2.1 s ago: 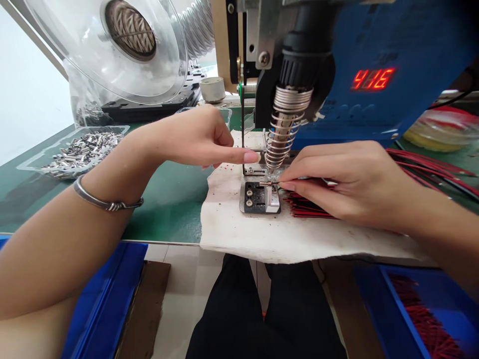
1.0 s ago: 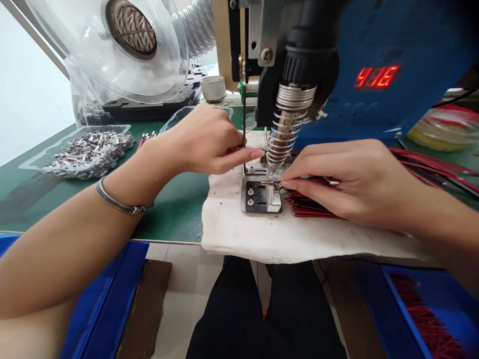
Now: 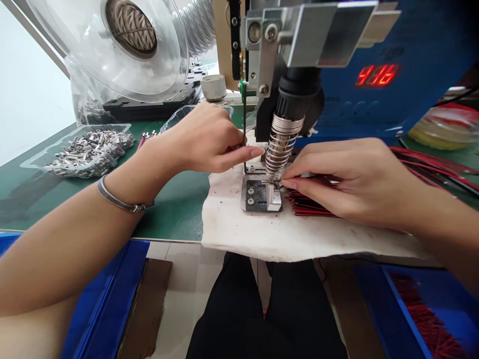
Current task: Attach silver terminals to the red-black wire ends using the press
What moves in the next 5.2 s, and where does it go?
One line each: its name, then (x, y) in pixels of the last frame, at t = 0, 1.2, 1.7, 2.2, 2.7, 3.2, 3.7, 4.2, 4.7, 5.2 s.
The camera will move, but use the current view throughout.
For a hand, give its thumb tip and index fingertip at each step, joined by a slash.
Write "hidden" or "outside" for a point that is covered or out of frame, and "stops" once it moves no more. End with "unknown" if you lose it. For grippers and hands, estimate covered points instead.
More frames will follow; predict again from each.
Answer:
red-black wire with silver terminal: (302, 177) (317, 172) (320, 170) (319, 168) (319, 169) (318, 169) (316, 172) (314, 169) (311, 166) (311, 167)
right hand: (288, 177)/(283, 192) (287, 171)/(286, 184) (287, 168)/(288, 181) (286, 171)/(288, 180) (287, 172)/(288, 180) (288, 172)/(289, 182) (287, 173)/(288, 185) (289, 171)/(288, 183) (287, 171)/(282, 181) (288, 169)/(284, 179)

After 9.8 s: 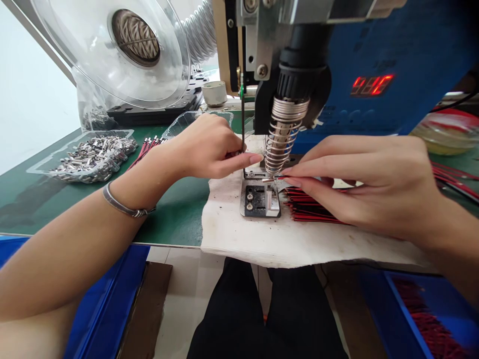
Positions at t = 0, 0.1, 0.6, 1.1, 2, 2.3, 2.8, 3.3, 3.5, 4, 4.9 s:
red-black wire with silver terminal: (308, 177) (308, 178) (314, 184) (259, 221) (280, 323) (289, 335) (294, 334) (172, 201) (144, 172) hidden hidden
left hand: (262, 161)/(218, 157) (263, 163)/(218, 158) (263, 156)/(218, 163) (255, 254)/(262, 248) (289, 321)/outside (299, 322)/outside (298, 328)/outside (168, 207)/(149, 235) (155, 169)/(145, 182) unknown
right hand: (292, 175)/(282, 187) (293, 174)/(282, 184) (291, 178)/(283, 188) (256, 221)/(254, 242) (296, 286)/(282, 301) (292, 290)/(299, 354) (286, 298)/(288, 335) (335, 220)/(329, 223) (335, 216)/(327, 222) (340, 217)/(335, 223) (332, 214)/(334, 222)

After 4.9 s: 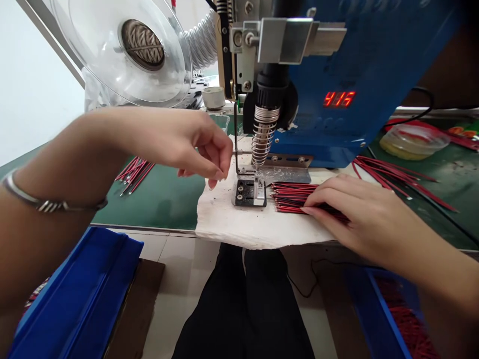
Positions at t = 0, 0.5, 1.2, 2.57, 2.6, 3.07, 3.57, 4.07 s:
small silver terminal: (222, 178) (213, 187) (226, 189) (232, 182) (232, 182) (240, 183) (245, 186) (251, 175)
red-black wire: hidden hidden hidden hidden hidden (317, 182) (311, 178) (302, 181)
left hand: (219, 176)/(213, 182) (212, 190)/(207, 193) (228, 203)/(223, 203) (234, 200)/(226, 198) (235, 200)/(226, 198) (245, 205)/(229, 199) (253, 205)/(227, 202) (248, 193)/(230, 196)
right hand: (309, 203)/(311, 211) (303, 206)/(303, 212) (306, 199)/(303, 206) (305, 190)/(297, 199) (306, 189)/(298, 198) (296, 183)/(297, 190) (295, 182)/(301, 177) (279, 189)/(291, 196)

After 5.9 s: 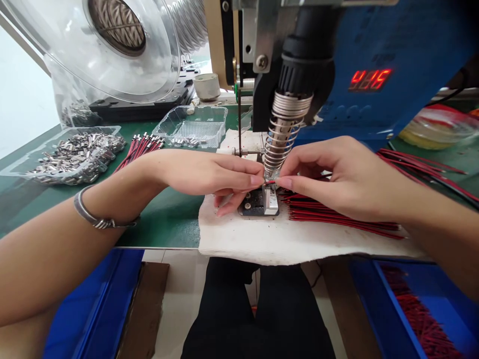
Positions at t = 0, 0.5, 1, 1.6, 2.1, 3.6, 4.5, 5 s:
left hand: (269, 192)/(238, 200) (265, 189)/(234, 203) (264, 195)/(234, 197) (258, 186)/(234, 201) (262, 187)/(234, 202) (260, 192)/(237, 197) (261, 187)/(233, 206) (264, 201)/(243, 211)
right hand: (275, 181)/(285, 194) (275, 182)/(283, 195) (267, 186)/(284, 197) (277, 182)/(282, 199) stops

